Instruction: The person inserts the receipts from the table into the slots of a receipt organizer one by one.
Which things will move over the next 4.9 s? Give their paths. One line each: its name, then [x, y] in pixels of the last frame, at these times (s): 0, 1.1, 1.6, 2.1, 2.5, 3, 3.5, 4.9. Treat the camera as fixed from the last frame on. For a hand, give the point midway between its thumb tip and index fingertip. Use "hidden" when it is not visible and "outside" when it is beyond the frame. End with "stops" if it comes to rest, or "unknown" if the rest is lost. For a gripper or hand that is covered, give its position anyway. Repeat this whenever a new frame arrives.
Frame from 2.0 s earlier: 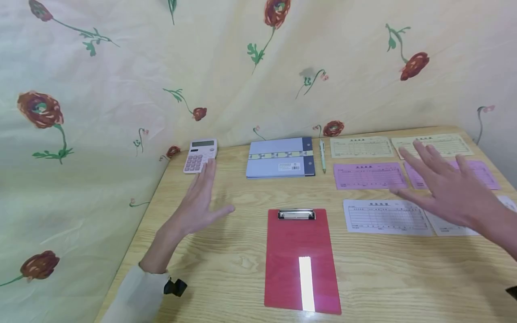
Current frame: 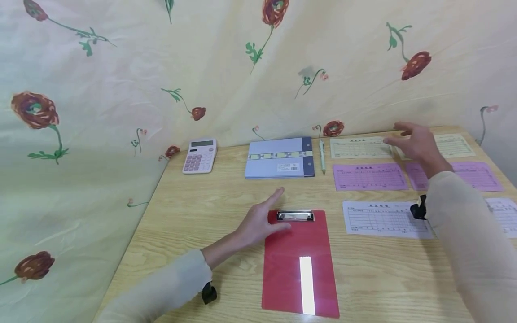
pale yellow receipt: [361, 147] [361, 147] [361, 147] [363, 146] [364, 146] [363, 144] [364, 142] [353, 128]
left hand: [296, 207] [301, 214] stops
right hand: [399, 130] [392, 140] [393, 141] [392, 141] [395, 141] [395, 140] [395, 133] [388, 112]

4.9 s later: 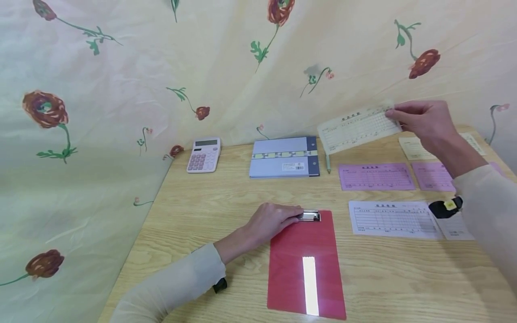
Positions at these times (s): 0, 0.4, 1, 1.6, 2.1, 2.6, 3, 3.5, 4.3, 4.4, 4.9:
pale yellow receipt: [359, 127] [349, 148] [328, 198] [321, 255] [319, 261] [314, 254] [303, 246] [301, 242] [299, 235] [299, 233] [298, 229]
right hand: [395, 112] [383, 131] [358, 175] [351, 233] [347, 238] [343, 231] [337, 230] stops

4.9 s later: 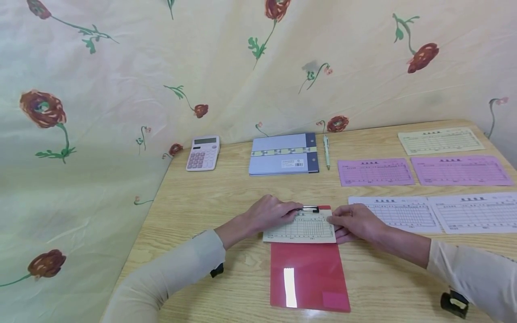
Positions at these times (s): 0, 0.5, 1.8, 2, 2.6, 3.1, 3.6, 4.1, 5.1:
right hand: [337, 222] [337, 220] [337, 219] [337, 219] [337, 220] [338, 220] [338, 220] [339, 219] [355, 182]

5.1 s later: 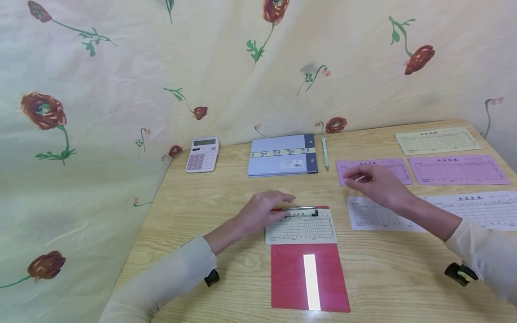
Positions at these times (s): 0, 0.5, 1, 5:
right hand: [354, 182] [383, 157] [411, 144] unknown

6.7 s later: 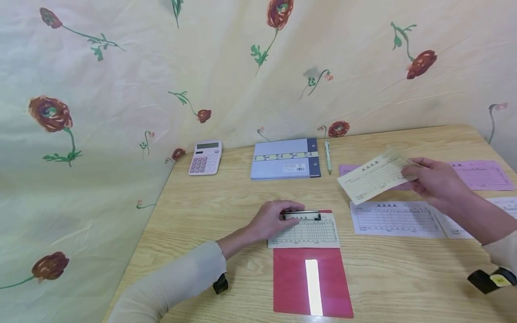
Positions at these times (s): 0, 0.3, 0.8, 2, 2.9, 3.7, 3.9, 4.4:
pale yellow receipt: [376, 175] [356, 196] [352, 224] [344, 231] [346, 228] [329, 242] [327, 248] [316, 250]
right hand: [404, 163] [386, 185] [379, 213] [363, 208] [371, 202] [358, 222] [354, 227] [345, 229]

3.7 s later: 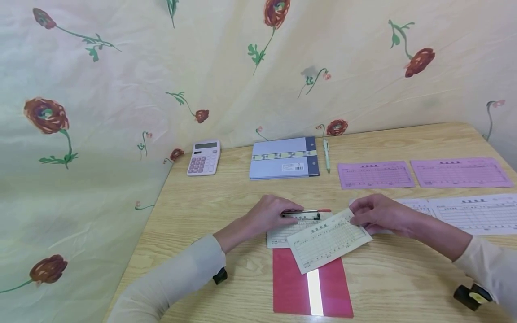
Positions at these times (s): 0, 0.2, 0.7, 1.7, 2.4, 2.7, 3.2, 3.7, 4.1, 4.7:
pale yellow receipt: [329, 241] [326, 247] [316, 249] [308, 244] [308, 236] [306, 232] stops
right hand: [357, 220] [353, 226] [344, 228] [340, 226] stops

